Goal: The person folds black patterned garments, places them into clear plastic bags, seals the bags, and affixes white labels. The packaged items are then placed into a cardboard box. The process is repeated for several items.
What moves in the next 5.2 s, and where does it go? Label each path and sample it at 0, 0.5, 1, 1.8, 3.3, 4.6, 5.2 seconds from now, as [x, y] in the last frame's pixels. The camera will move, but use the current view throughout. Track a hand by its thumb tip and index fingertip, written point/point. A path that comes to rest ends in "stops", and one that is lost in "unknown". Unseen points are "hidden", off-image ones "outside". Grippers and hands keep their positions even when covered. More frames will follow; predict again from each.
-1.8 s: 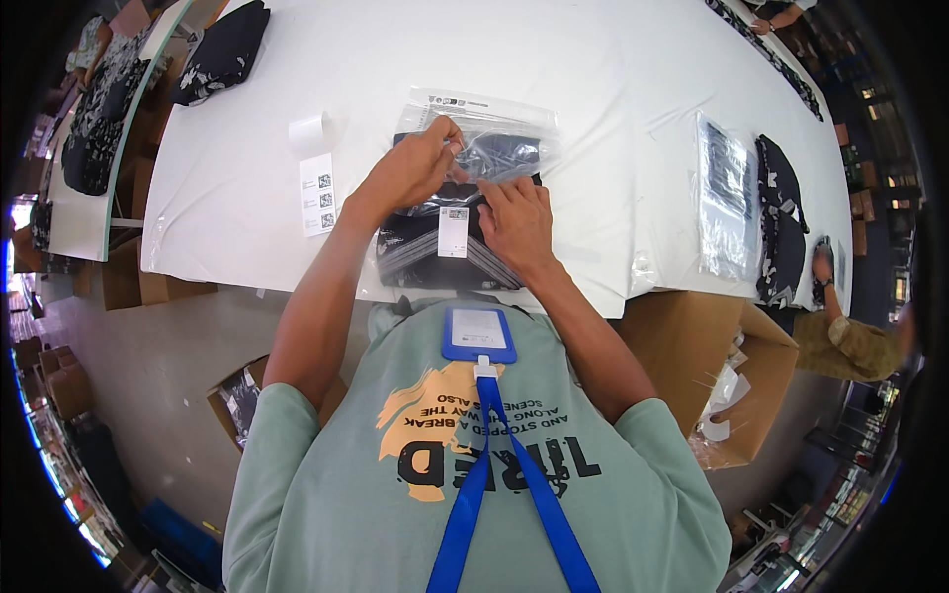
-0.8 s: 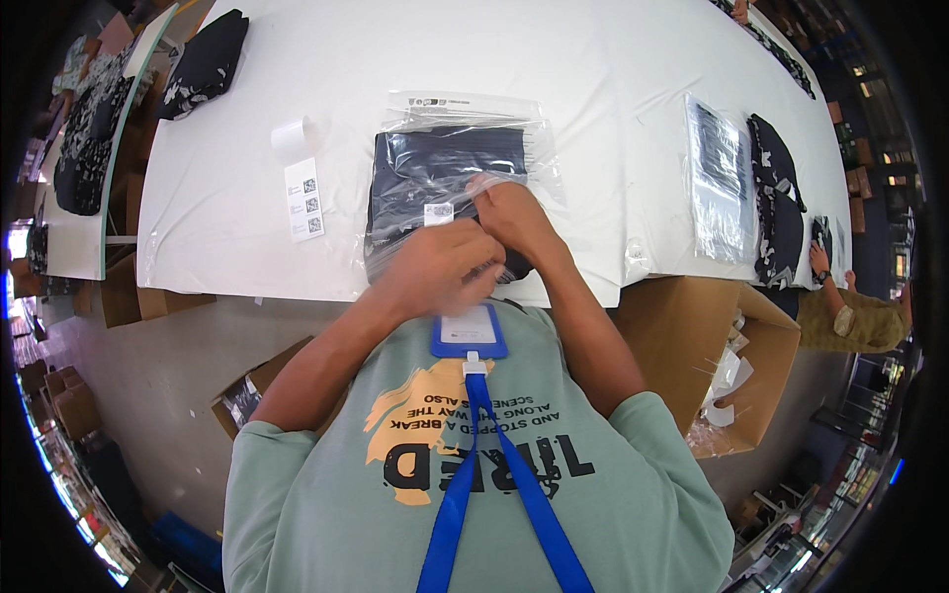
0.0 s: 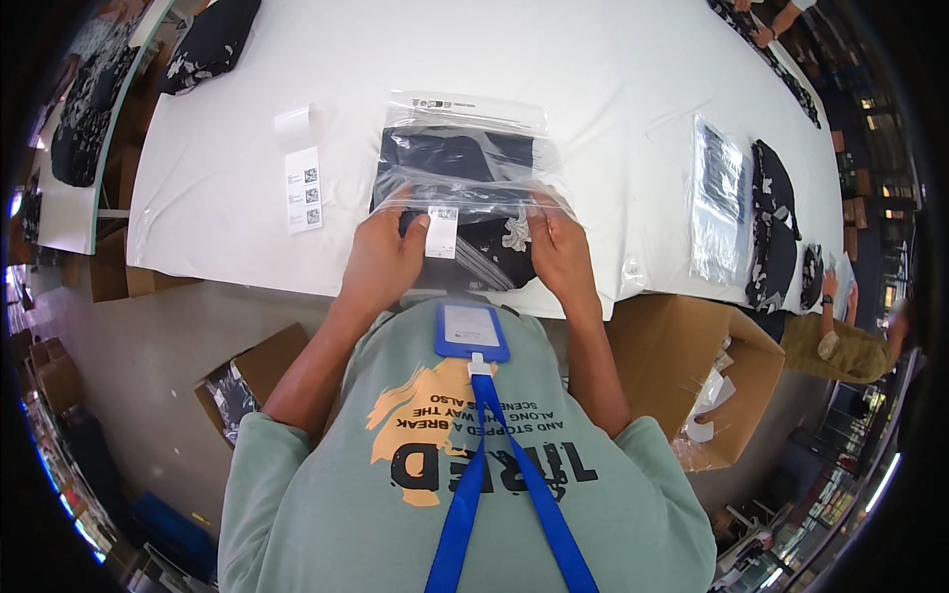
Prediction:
clear plastic bag: [464, 153] [466, 59] [452, 52] [453, 115] [458, 215] [531, 164] [545, 112]
folded black patterned garment: [455, 208] [455, 208] [455, 208] [451, 216] [457, 227] [528, 181] [549, 112]
left hand: [423, 218]/[409, 198] [406, 0]/[387, 7] [413, 121]/[404, 122] [417, 205]/[405, 162] [371, 284]/[372, 270] [370, 107]/[370, 106] [482, 272]/[488, 266]
right hand: [534, 208]/[531, 189] [562, 26]/[553, 21] [505, 103]/[503, 86] [509, 200]/[517, 158] [538, 279]/[539, 271] [673, 161]/[677, 182] [422, 74]/[436, 71]

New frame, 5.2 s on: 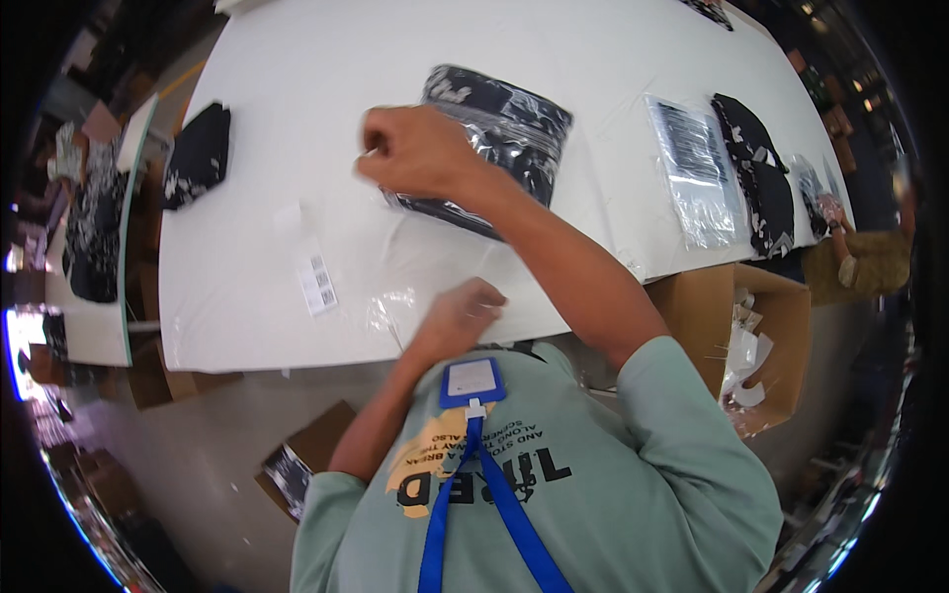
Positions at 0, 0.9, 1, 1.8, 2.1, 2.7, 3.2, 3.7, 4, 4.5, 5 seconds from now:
clear plastic bag: [486, 153] [461, 195] [461, 196] [465, 209] [463, 208] [465, 211] [462, 213] [463, 211] [468, 214] stops
folded black patterned garment: [489, 151] [458, 184] [458, 185] [461, 199] [459, 200] [461, 201] [461, 204] [462, 202] [465, 205] [461, 206] [461, 213]
left hand: [484, 308]/[487, 301] [402, 263]/[409, 268] [400, 264]/[409, 269] [415, 295]/[419, 296] [410, 293]/[421, 299] [419, 291]/[422, 299] [401, 297]/[405, 303] [402, 299]/[405, 303] [402, 299]/[404, 302] [405, 293]/[405, 302] [388, 302]/[393, 294]
right hand: [375, 155]/[387, 148] [545, 244]/[544, 246] [546, 247]/[545, 249] [431, 296]/[426, 290] [424, 300]/[423, 294] [437, 315]/[438, 309] [781, 354]/[778, 354] [756, 343]/[757, 338] [557, 258]/[564, 251] [559, 267]/[559, 271] [568, 273]/[562, 265]

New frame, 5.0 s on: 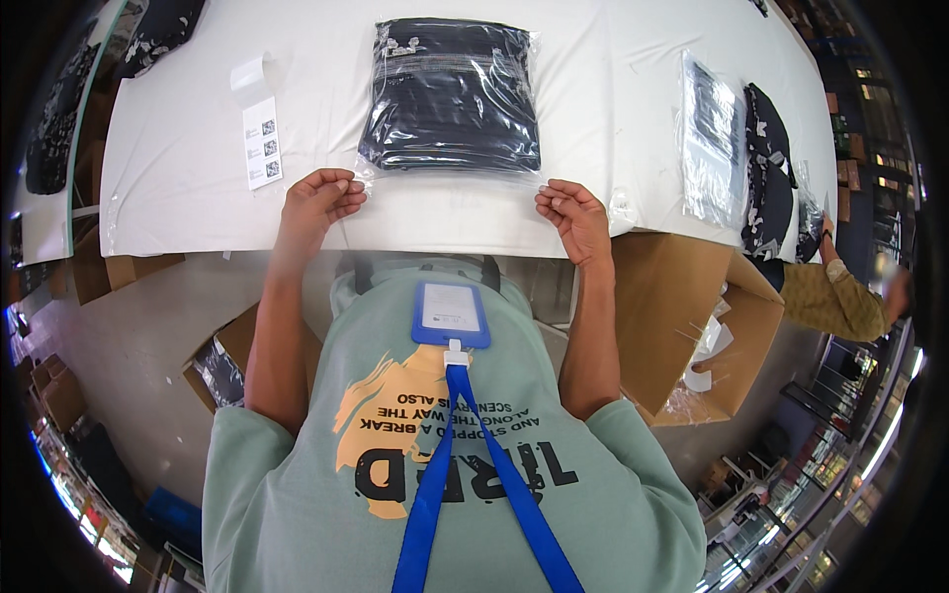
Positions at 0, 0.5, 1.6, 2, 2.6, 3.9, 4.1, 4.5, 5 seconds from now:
clear plastic bag: [451, 104] [452, 99] [452, 100] [453, 101] [454, 101] [450, 104] [453, 105] [475, 111] [464, 96]
folded black patterned garment: [451, 96] [452, 95] [452, 97] [453, 98] [454, 99] [450, 104] [453, 105] [475, 111] [464, 96]
left hand: [341, 183]/[349, 175] [348, 175]/[351, 168] [353, 153]/[355, 154] [355, 154]/[355, 156] [359, 151]/[358, 155] [350, 148]/[350, 143] [366, 149]/[361, 147] [339, 88]/[345, 64] [421, 138]/[406, 93]
right hand: [555, 193]/[550, 183] [558, 174]/[555, 169] [556, 159]/[547, 166] [555, 160]/[547, 167] [548, 160]/[544, 169] [550, 159]/[542, 162] [533, 164]/[530, 177] [618, 122]/[612, 144] [457, 136]/[475, 97]

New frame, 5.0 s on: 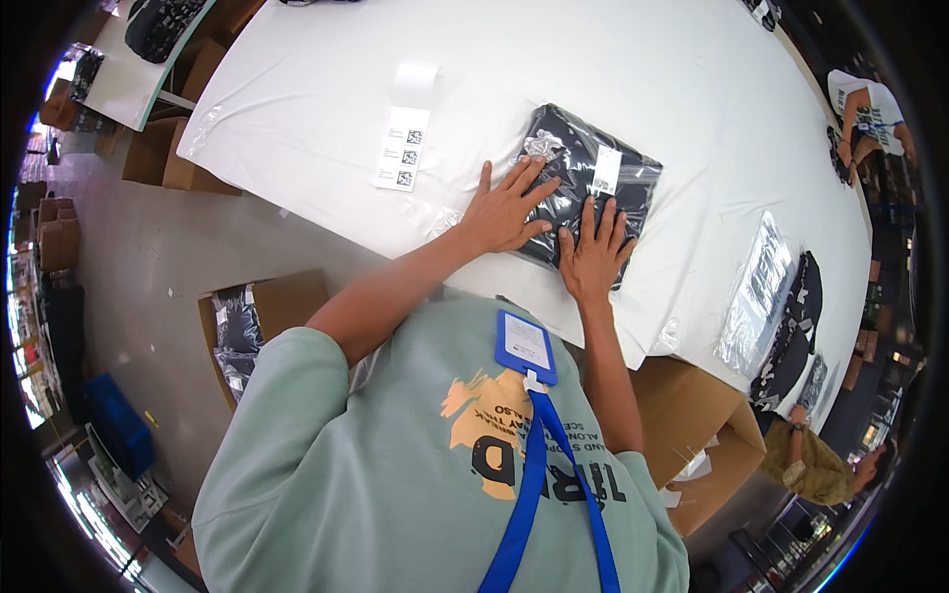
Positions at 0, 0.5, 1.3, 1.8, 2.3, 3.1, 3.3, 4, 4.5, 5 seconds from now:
clear plastic bag: [584, 190] [580, 195] [578, 197] [578, 197] [578, 197] [578, 197] [578, 197] [578, 197] [574, 197] [544, 247]
folded black patterned garment: [584, 190] [580, 195] [578, 197] [578, 197] [578, 197] [578, 197] [578, 197] [578, 197] [574, 197] [544, 247]
strip of white labels: [405, 130] [415, 135] [426, 128] [429, 136] [429, 143] [425, 132] stops
white QR code label: hidden hidden [417, 138] [411, 144] [413, 148] [641, 290] [612, 274] [601, 267] [598, 265] [629, 310]
left hand: [547, 218]/[551, 172] [413, 102]/[399, 101] [435, 100]/[436, 115] [437, 124]/[436, 130] [438, 128]/[435, 133] [416, 150]/[393, 118] [462, 184]/[446, 149] [559, 267]/[575, 247] [535, 196]/[518, 161] [532, 239]/[516, 221]
right hand: [572, 226]/[599, 199] [531, 218]/[541, 205] [434, 144]/[441, 129] [429, 148]/[436, 140] [432, 157]/[436, 152] [655, 295]/[660, 282] [631, 278]/[631, 264] [634, 274]/[632, 259] [634, 273]/[624, 267] [688, 248]/[650, 254]

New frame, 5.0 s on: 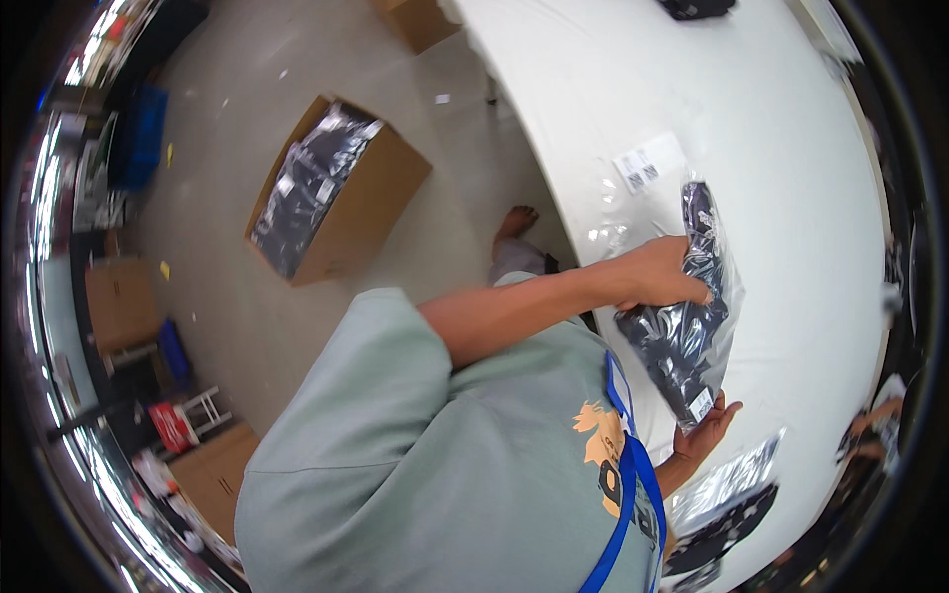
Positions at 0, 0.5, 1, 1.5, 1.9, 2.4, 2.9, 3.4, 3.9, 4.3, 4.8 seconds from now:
clear plastic bag: [682, 311] [385, 181] [318, 158] [328, 145] [328, 145] [328, 145] hidden hidden hidden hidden hidden
folded black patterned garment: [682, 311] [385, 181] [318, 158] [328, 145] [328, 145] [328, 145] hidden hidden hidden hidden hidden
white QR code label: [701, 403] [457, 167] hidden hidden hidden hidden hidden hidden hidden hidden hidden
folded black patterned garment: [697, 7] [697, 7] [697, 7] [697, 7] [697, 7] outside outside outside [755, 121] [697, 281] [706, 315]
left hand: [698, 299]/[682, 276] [348, 164]/[338, 168] [286, 178]/[275, 198] [443, 290]/[421, 279] [499, 108]/[491, 105] [674, 34]/[681, 2] [677, 19]/outside outside [795, 86]/[790, 58] [708, 201]/[694, 221] [637, 272]/[641, 257]
right hand: [739, 399]/[713, 381] [715, 287]/[691, 290] [706, 305]/[689, 306] [691, 315]/[679, 315] [673, 314]/[662, 313] [663, 296]/[653, 293] [732, 114]/[721, 116] [721, 6]/[698, 1] [767, 174]/[744, 160] [706, 329]/[692, 308] [708, 396]/[698, 389]

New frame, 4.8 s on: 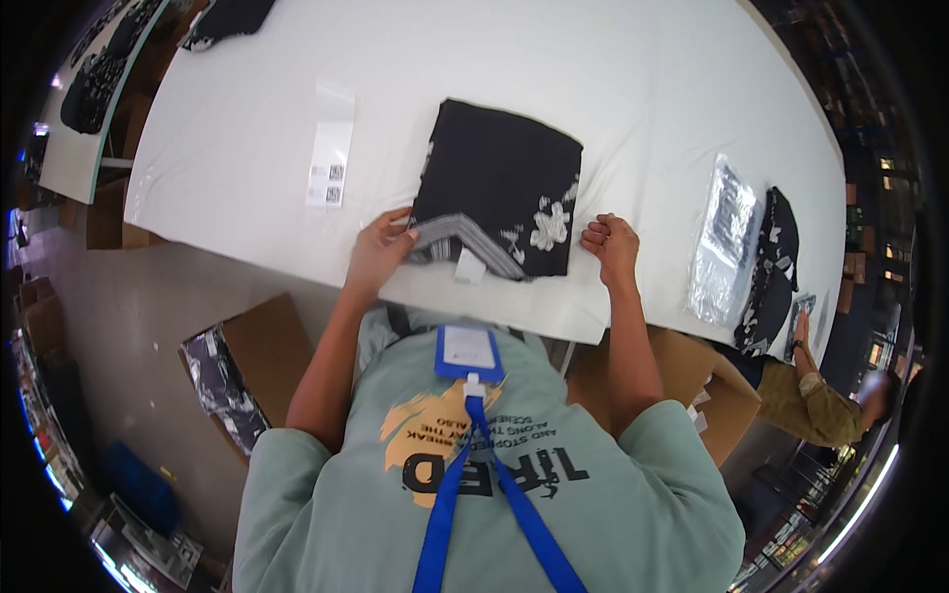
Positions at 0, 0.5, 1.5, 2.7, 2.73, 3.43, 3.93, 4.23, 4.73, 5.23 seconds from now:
clear plastic bag: hidden hidden hidden [719, 240] [719, 241] [714, 242] [685, 173] [575, 173] [511, 116] [523, 151]
left hand: [411, 233]/[406, 215] [456, 278]/[443, 274] [432, 204]/[419, 193] [363, 205]/[362, 199] [361, 205]/[361, 198] [355, 210]/[357, 202] [519, 147]/[520, 152] [501, 134]/[495, 148] [444, 90]/[423, 95] [505, 190]/[508, 173]
right hand: [607, 216]/[595, 219] [494, 268]/[489, 236] [528, 232]/[546, 220] [694, 257]/[704, 257] [693, 255]/[706, 256] [714, 255]/[712, 260] [631, 154]/[638, 166] [502, 205]/[525, 178] [575, 150]/[574, 136] [532, 191]/[537, 182]

